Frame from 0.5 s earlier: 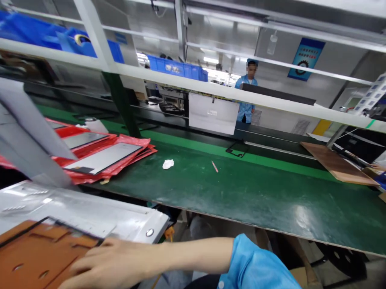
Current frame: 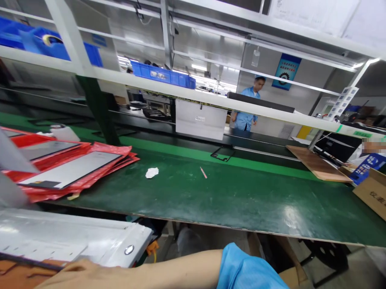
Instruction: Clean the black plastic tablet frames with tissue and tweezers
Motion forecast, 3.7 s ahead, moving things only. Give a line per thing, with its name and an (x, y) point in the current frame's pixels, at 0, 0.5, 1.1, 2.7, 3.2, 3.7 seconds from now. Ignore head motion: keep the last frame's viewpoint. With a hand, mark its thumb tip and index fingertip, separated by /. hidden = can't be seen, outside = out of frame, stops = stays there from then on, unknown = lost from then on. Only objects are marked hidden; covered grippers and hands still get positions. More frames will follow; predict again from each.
pink tweezers: (203, 173) (203, 173) (203, 173) hidden hidden (248, 280)

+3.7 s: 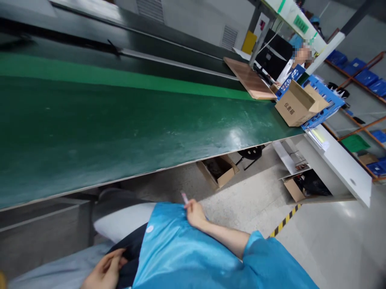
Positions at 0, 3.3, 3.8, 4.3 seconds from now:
pink tweezers: (185, 198) hidden hidden (86, 171)

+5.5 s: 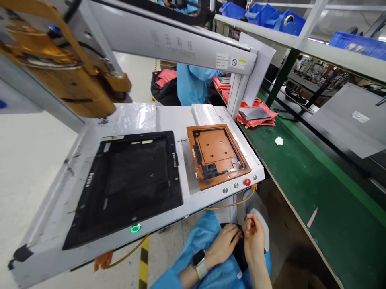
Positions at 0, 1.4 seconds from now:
right hand: (254, 214)/(248, 217) (139, 209)/(152, 204)

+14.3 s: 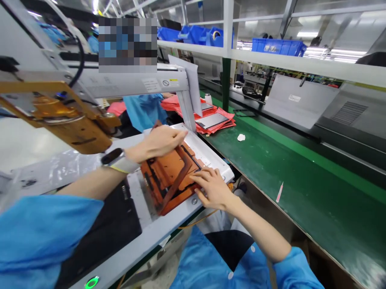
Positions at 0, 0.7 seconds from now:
black plastic tablet frame: (172, 175) (192, 167)
left hand: (191, 133)/(178, 143) (145, 122)/(147, 136)
right hand: (195, 191)/(189, 180) (212, 197)/(209, 195)

